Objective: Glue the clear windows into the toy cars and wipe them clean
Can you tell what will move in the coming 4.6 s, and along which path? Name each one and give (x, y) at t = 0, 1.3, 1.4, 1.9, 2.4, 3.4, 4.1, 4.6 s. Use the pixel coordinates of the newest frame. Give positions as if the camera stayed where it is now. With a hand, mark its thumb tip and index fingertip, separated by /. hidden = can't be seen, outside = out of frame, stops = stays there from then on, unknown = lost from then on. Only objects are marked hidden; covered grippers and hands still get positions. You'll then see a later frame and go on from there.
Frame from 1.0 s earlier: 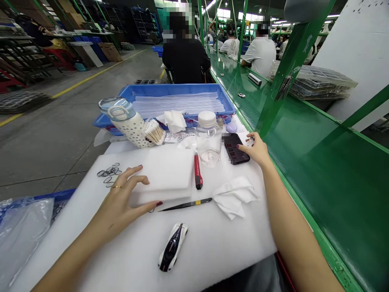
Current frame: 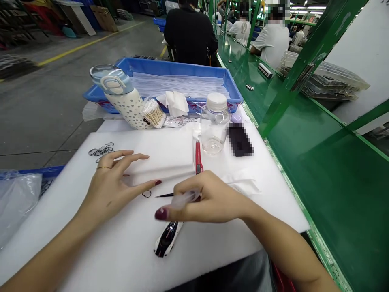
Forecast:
clear glue syringe: (184, 199) (208, 160) (202, 165) (200, 183) (190, 191) (196, 192) (174, 203) (168, 214)
black and white toy car: (168, 238) (179, 232) (179, 233) (185, 220) (183, 219) (184, 219) (184, 218) (186, 234)
left hand: (156, 174)/(147, 157) (166, 242)/(189, 213) (169, 241)/(190, 214) (184, 234)/(186, 213) (185, 232)/(184, 218) (184, 232)/(183, 217) (184, 230)/(183, 220) (180, 251)/(188, 220)
right hand: (151, 229)/(191, 213) (189, 160)/(210, 172) (187, 161)/(211, 173) (211, 158)/(211, 196) (189, 160)/(204, 197) (196, 165)/(207, 204) (158, 187)/(199, 215) (182, 175)/(180, 169)

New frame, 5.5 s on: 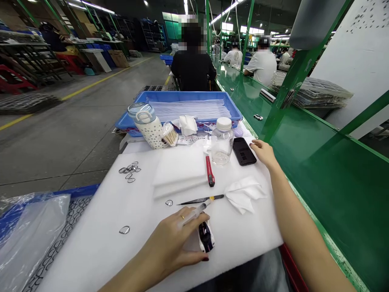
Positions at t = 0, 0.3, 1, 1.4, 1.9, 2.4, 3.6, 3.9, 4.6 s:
left hand: (201, 253)/(209, 219) (201, 254)/(208, 221) (211, 245)/(209, 218) (209, 247)/(209, 219) (208, 247)/(210, 219) (207, 247)/(209, 221) (207, 247)/(208, 220) (208, 245)/(209, 218) (210, 249)/(208, 220)
right hand: (251, 145)/(250, 142) (239, 150)/(244, 136) (244, 149)/(240, 138) (247, 144)/(243, 134) (244, 156)/(244, 150) (246, 152)/(243, 149) (248, 155)/(244, 147) (250, 143)/(247, 138) (212, 211)/(212, 220)

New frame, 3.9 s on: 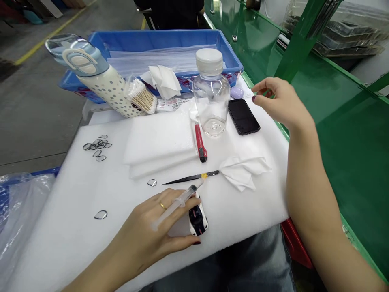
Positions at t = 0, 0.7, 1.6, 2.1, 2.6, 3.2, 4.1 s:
clear glue syringe: (177, 205) (169, 209) (163, 125) stops
left hand: (200, 230)/(200, 200) (202, 234)/(198, 202) (200, 228)/(199, 202) (200, 228)/(200, 202) (197, 228)/(199, 197) (196, 231)/(194, 196) (184, 216)/(188, 207)
right hand: (255, 101)/(250, 94) (203, 193)/(202, 203) (257, 91)/(246, 92) (245, 102)/(236, 101) (242, 126)/(245, 134) (225, 157)/(234, 161) (187, 206)/(189, 215)

